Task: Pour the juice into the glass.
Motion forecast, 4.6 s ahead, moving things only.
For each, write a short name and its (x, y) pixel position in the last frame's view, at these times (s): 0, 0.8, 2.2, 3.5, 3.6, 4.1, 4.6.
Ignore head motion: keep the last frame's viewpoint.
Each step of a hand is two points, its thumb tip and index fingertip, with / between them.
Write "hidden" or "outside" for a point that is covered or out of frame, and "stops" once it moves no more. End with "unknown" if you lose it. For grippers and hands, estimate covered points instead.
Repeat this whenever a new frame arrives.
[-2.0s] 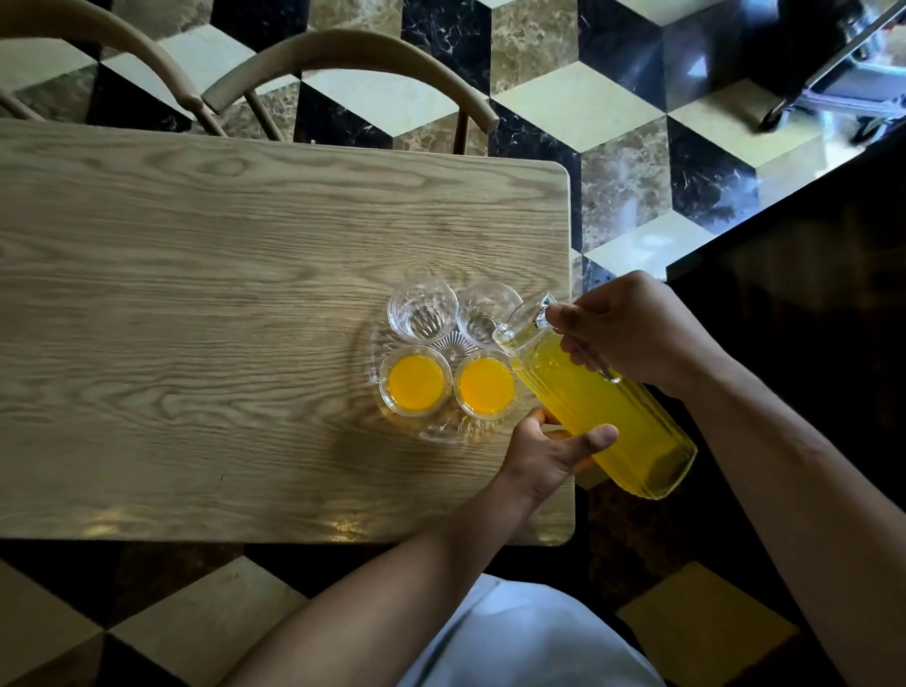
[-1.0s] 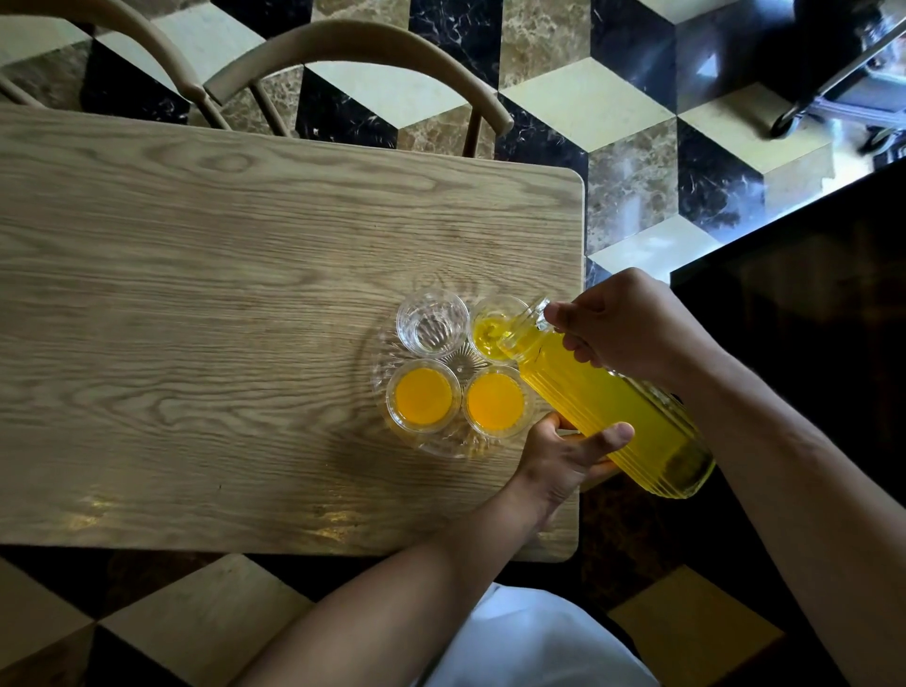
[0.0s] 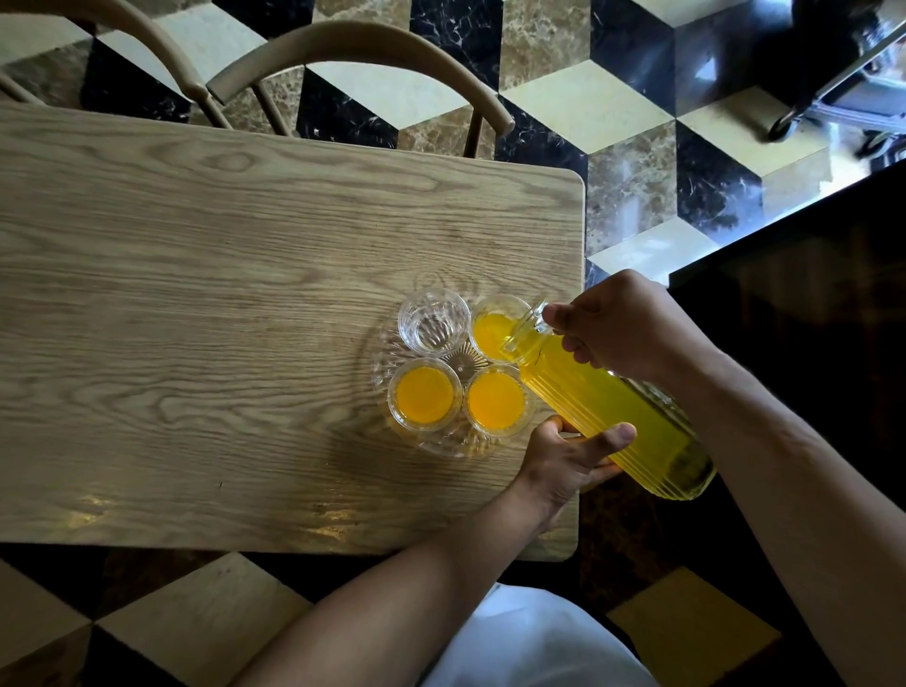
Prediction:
clear ribbed glass pitcher: (607, 404) (607, 404) (563, 390) (546, 377) stops
left hand: (626, 432)/(597, 425) (634, 431)/(599, 423) (597, 415)/(546, 415) (577, 393)/(532, 407) (578, 392)/(530, 409) (580, 395)/(534, 408) (584, 388)/(548, 404)
right hand: (544, 304)/(565, 341) (547, 304)/(565, 340) (486, 293)/(507, 331) (456, 282)/(476, 318) (456, 281)/(478, 317) (453, 280)/(477, 317) (445, 278)/(474, 315)

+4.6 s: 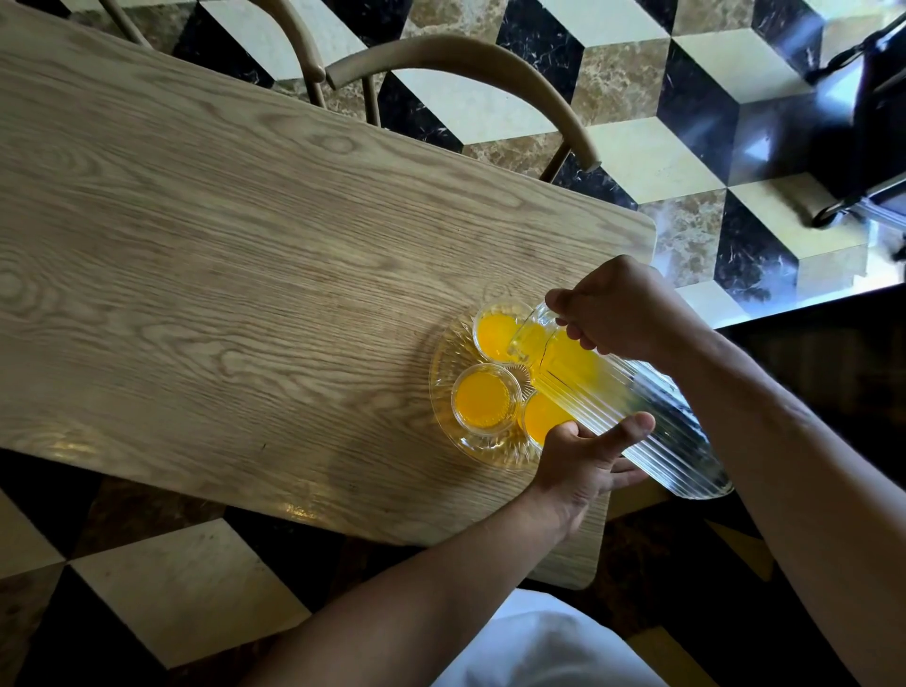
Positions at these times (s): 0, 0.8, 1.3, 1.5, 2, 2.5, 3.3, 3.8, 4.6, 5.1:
clear ribbed glass pitcher: (623, 401) (612, 380) (618, 377) (616, 375) (615, 370) (613, 364) (626, 384) (749, 496) (489, 615) (267, 322)
left hand: (656, 421)/(606, 430) (648, 399)/(620, 408) (652, 390)/(639, 407) (657, 386)/(648, 399) (658, 386)/(650, 394) (650, 384)/(646, 392) (662, 410)/(609, 413) (760, 533)/(658, 478) (485, 630)/(428, 511) (304, 412)/(293, 318)
right hand: (547, 291)/(566, 331) (512, 279)/(544, 314) (512, 278)/(546, 312) (507, 278)/(546, 308) (499, 278)/(539, 305) (495, 272)/(533, 300) (563, 266)/(578, 312) (816, 416)/(788, 450) (504, 671)/(508, 669) (249, 391)/(240, 339)

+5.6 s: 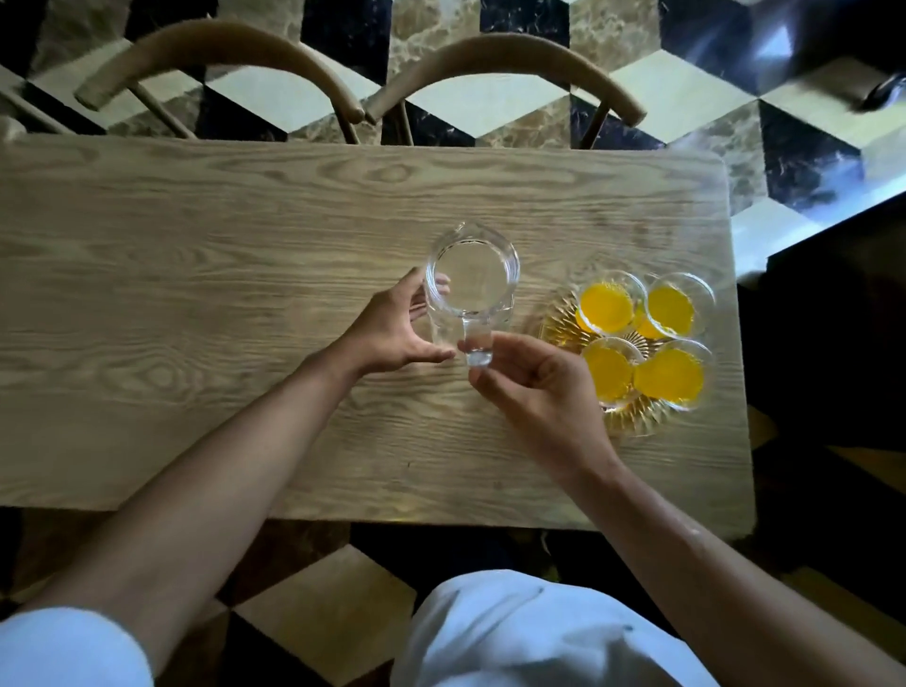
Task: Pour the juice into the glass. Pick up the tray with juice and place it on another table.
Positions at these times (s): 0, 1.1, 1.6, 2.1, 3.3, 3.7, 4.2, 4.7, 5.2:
clear ribbed glass pitcher: (469, 297) (467, 314) (454, 320) stops
left hand: (449, 360)/(444, 289) (451, 369)/(448, 304) (443, 377)/(424, 301) (455, 423)/(416, 375) (522, 373)/(518, 363) (527, 350)/(513, 340) (544, 338)/(531, 335) (542, 339)/(542, 340) (539, 347)/(547, 349)
right hand: (472, 374)/(469, 341) (481, 399)/(466, 363) (517, 401)/(499, 361) (658, 404)/(648, 376) (719, 375)/(722, 363) (700, 355)/(701, 353) (696, 353)/(697, 360) (696, 354)/(702, 359) (698, 355)/(706, 360)

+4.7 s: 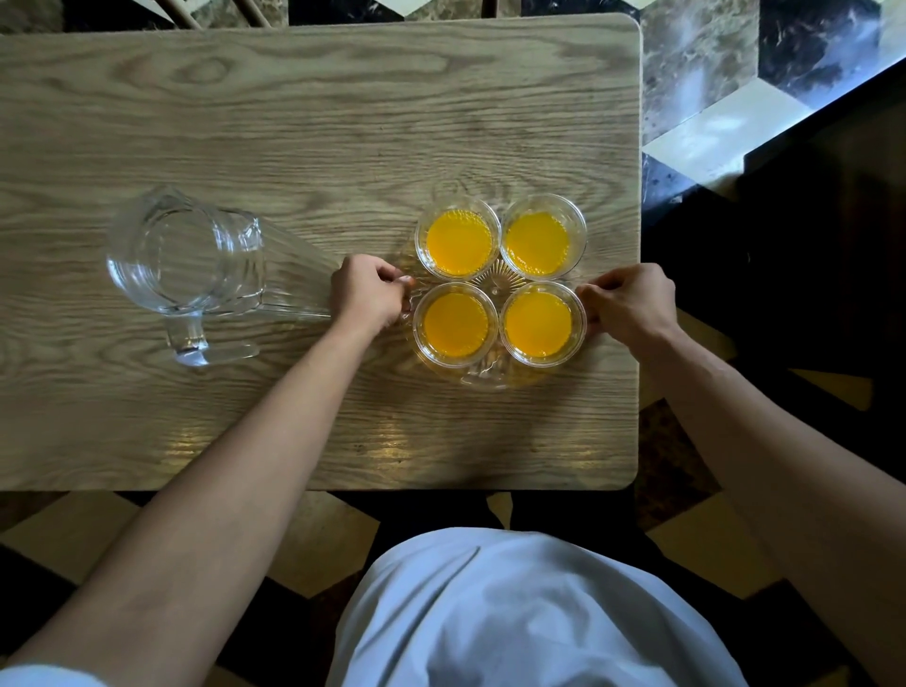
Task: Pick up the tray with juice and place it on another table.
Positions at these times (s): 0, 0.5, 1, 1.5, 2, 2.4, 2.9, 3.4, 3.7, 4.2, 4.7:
round glass tray with four glasses: (494, 299) (496, 301) (505, 317) (500, 362) (477, 432) (425, 505) (275, 603) outside outside outside outside
left hand: (408, 280)/(407, 281) (406, 290)/(411, 293) (401, 306)/(414, 307) (396, 346)/(406, 355) (369, 447)/(382, 450) (346, 532)/(343, 545) (224, 646)/(217, 657) outside outside outside outside
right hand: (580, 291)/(583, 298) (582, 292)/(586, 299) (590, 308)/(595, 315) (590, 348)/(596, 360) (563, 393)/(571, 402) (503, 442)/(507, 448) (327, 516)/(333, 521) (113, 597)/(114, 608) (6, 629)/(23, 634) outside outside

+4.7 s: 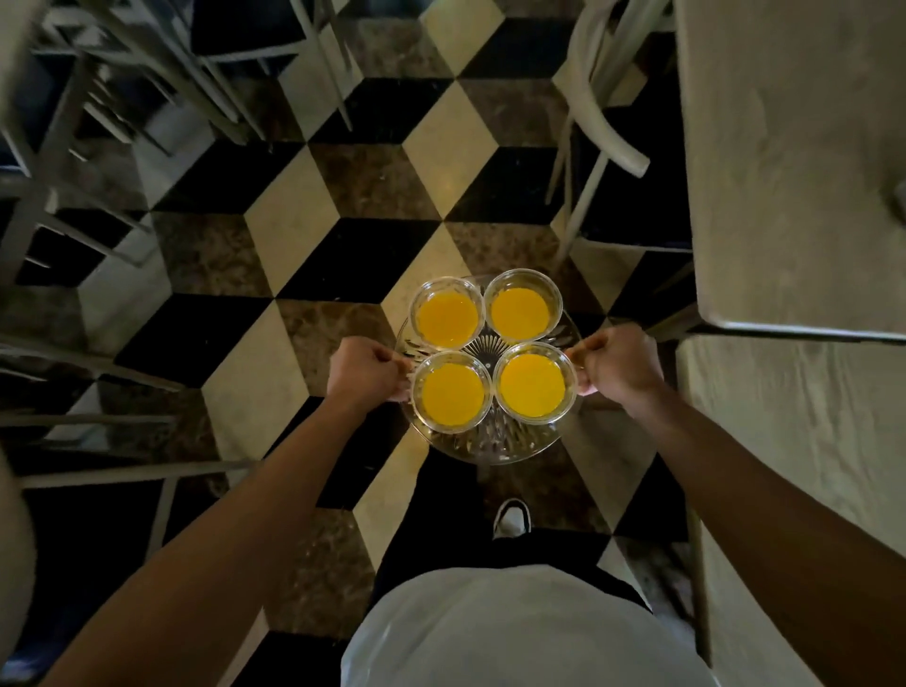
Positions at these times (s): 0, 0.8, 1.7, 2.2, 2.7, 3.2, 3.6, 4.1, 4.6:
round glass tray with four glasses: (490, 370) (432, 154) outside outside outside outside outside outside outside
left hand: (394, 370)/(399, 376) (353, 159)/(357, 160) outside outside outside outside outside outside outside
right hand: (590, 360)/(577, 361) (509, 140)/(502, 144) outside outside outside outside outside outside outside

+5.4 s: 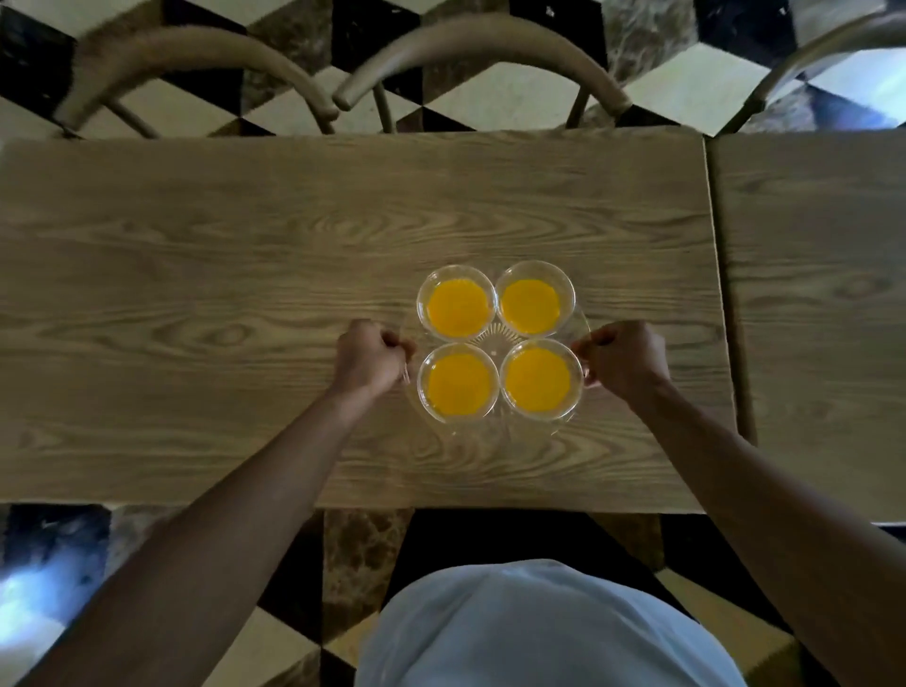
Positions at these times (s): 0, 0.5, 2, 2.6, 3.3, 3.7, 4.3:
round glass tray with four glasses: (497, 356) (463, 322) (326, 316) (320, 311) (324, 316) stops
left hand: (390, 358)/(410, 354) (357, 320)/(370, 317) (236, 311)/(247, 310) (235, 310)/(247, 305) (238, 318)/(253, 313) (247, 326)/(257, 321) (257, 320)/(259, 325)
right hand: (580, 351)/(578, 356) (548, 319)/(545, 328) (397, 318)/(397, 323) (391, 309)/(387, 317) (394, 315)/(394, 321) stops

